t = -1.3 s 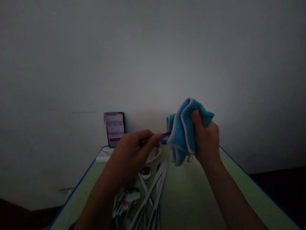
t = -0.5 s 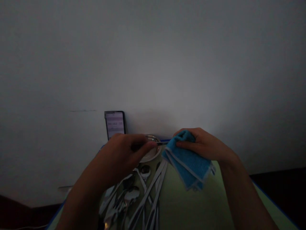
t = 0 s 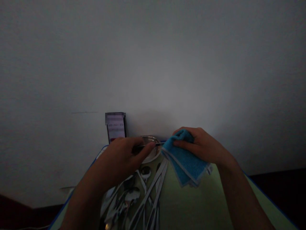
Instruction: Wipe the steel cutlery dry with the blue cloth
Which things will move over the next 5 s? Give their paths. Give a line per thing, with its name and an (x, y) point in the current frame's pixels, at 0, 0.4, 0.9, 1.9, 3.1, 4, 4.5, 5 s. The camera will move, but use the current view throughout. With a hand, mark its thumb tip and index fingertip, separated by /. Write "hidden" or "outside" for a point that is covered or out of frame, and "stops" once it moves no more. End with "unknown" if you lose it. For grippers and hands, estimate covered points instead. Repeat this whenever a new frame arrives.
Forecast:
blue cloth: (185, 160) (184, 159) (181, 154) (180, 156) (181, 157) (179, 161) (178, 162) (175, 159)
long slim steel spoon: (159, 144) (158, 145) (158, 148) (157, 149) (157, 150) (157, 149) (157, 148) (153, 147)
left hand: (154, 147)/(144, 159) (155, 147)/(145, 160) (155, 149)/(150, 168) (154, 151)/(149, 167) (154, 153)/(146, 169) (151, 153)/(144, 165) (152, 151)/(145, 162) (151, 148)/(142, 161)
right hand: (173, 143)/(172, 142) (173, 143)/(171, 142) (172, 138)/(172, 139) (172, 139)/(170, 139) (171, 141)/(170, 142) (177, 148)/(165, 143) (170, 147)/(166, 146) (169, 141)/(169, 144)

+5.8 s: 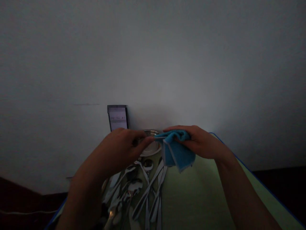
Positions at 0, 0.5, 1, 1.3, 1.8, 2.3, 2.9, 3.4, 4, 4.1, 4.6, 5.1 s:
blue cloth: (177, 149) (173, 150) (177, 140) (188, 124) (172, 127) (165, 157) (166, 160) (164, 166) (175, 164) (178, 162) (163, 165) (178, 169)
long slim steel spoon: (159, 138) (155, 138) (155, 134) (170, 142) (172, 127) (161, 137) (155, 137) (156, 141) (158, 141) (157, 141) (153, 137) (158, 142)
left hand: (154, 140)/(147, 146) (150, 140)/(142, 148) (151, 135)/(148, 148) (164, 155)/(167, 163) (165, 158)/(162, 168) (152, 127)/(153, 126) (152, 128)/(150, 140) (152, 132)/(150, 144) (139, 119)/(140, 132) (137, 118)/(139, 130) (152, 122)/(152, 134) (145, 122)/(148, 135)
right hand: (179, 141)/(162, 132) (174, 142)/(159, 135) (176, 123)/(172, 122) (192, 108)/(186, 113) (178, 115)/(173, 125) (158, 144)/(160, 150) (157, 144)/(154, 145) (158, 150)/(160, 154) (171, 152)/(167, 155) (174, 149)/(177, 157) (161, 145)/(166, 157) (167, 150)/(171, 158)

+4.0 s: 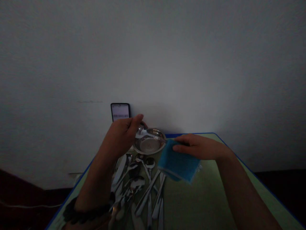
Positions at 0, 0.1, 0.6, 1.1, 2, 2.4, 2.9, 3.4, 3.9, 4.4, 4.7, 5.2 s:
blue cloth: (179, 162) (181, 160) (167, 163) (181, 167) (180, 169) (170, 166) (176, 135) (176, 116) (175, 129) (173, 129) (163, 130) (182, 117)
long slim steel spoon: (162, 139) (161, 139) (157, 135) (162, 140) (157, 144) (148, 129) (130, 140) (143, 147) (143, 141) (150, 148) (159, 145) (174, 140)
left hand: (144, 117)/(144, 130) (142, 116)/(143, 128) (156, 120)/(155, 132) (150, 121)/(152, 133) (142, 145)/(142, 119) (149, 124)/(154, 129) (137, 126)/(138, 139) (153, 138)/(152, 153) (151, 133)/(151, 148) (158, 139)/(155, 156) (164, 150)/(164, 160) (172, 144)/(174, 152)
right hand: (175, 150)/(171, 153) (178, 148)/(180, 155) (165, 143)/(170, 155) (171, 149)/(175, 156) (168, 150)/(170, 160) (165, 143)/(163, 153) (179, 123)/(176, 130) (188, 112)/(180, 112) (184, 117)/(174, 116) (175, 121)/(165, 124) (170, 120)/(164, 123) (192, 112)/(187, 115)

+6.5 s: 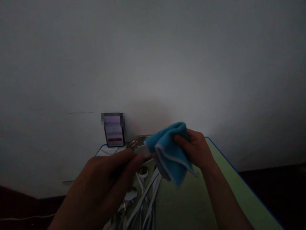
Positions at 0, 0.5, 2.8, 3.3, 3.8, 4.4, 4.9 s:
blue cloth: (171, 152) (159, 137) (173, 137) (161, 141) (174, 132) (180, 154) (174, 178)
long slim steel spoon: (148, 157) (159, 145) (162, 159) (159, 147) (165, 155) (153, 148) (153, 167)
left hand: (144, 160)/(139, 177) (154, 149)/(154, 159) (157, 174)/(152, 175) (154, 166)/(150, 169) (151, 177)/(143, 189) (131, 152)/(131, 157) (145, 166)/(143, 172)
right hand: (174, 136)/(172, 141) (169, 134)/(161, 138) (176, 125)/(162, 119) (168, 130)/(158, 124) (176, 126)/(174, 122) (178, 146)/(175, 144) (168, 171)/(172, 173)

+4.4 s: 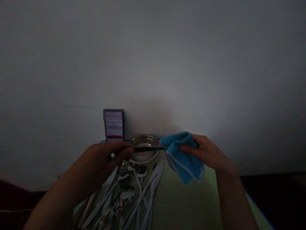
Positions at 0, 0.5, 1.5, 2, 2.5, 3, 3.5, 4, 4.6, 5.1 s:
blue cloth: (182, 156) (176, 181) (181, 162) (179, 134) (160, 139) (165, 136) (168, 142) (175, 155) (170, 137) hidden
long slim steel spoon: (155, 148) (156, 167) (155, 153) (159, 152) (155, 148) (150, 152) (153, 153) (156, 155) (162, 160) (167, 162)
left hand: (133, 151)/(132, 156) (147, 166)/(144, 173) (134, 156)/(131, 162) (157, 159)/(148, 174) (150, 156)/(146, 165) (148, 158)/(143, 169) unknown
right hand: (181, 148)/(177, 145) (170, 173)/(174, 175) (175, 154)/(176, 156) (186, 126)/(182, 128) (166, 134)/(159, 138) (176, 131)/(169, 134) (172, 133)/(170, 131) (175, 142)/(173, 145) (175, 129)/(170, 128) unknown

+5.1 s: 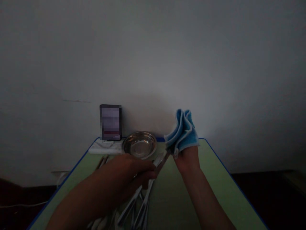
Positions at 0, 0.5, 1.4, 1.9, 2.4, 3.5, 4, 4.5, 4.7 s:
blue cloth: hidden hidden (160, 186) (160, 186) (160, 186) (156, 176) (158, 179) (165, 166) (168, 168)
long slim steel spoon: (164, 160) (159, 141) (162, 153) (207, 150) (207, 150) (211, 158) stops
steel soup spoon: hidden hidden hidden hidden (122, 187) (122, 187) (107, 212) (143, 197) (153, 188)
left hand: (153, 171)/(152, 182) (152, 161)/(152, 151) (157, 140)/(161, 141) (175, 178)/(174, 171) (171, 177)/(170, 170) (115, 181)/(116, 175) (115, 176)/(115, 179) (149, 178)/(150, 186) (160, 176)/(160, 184)

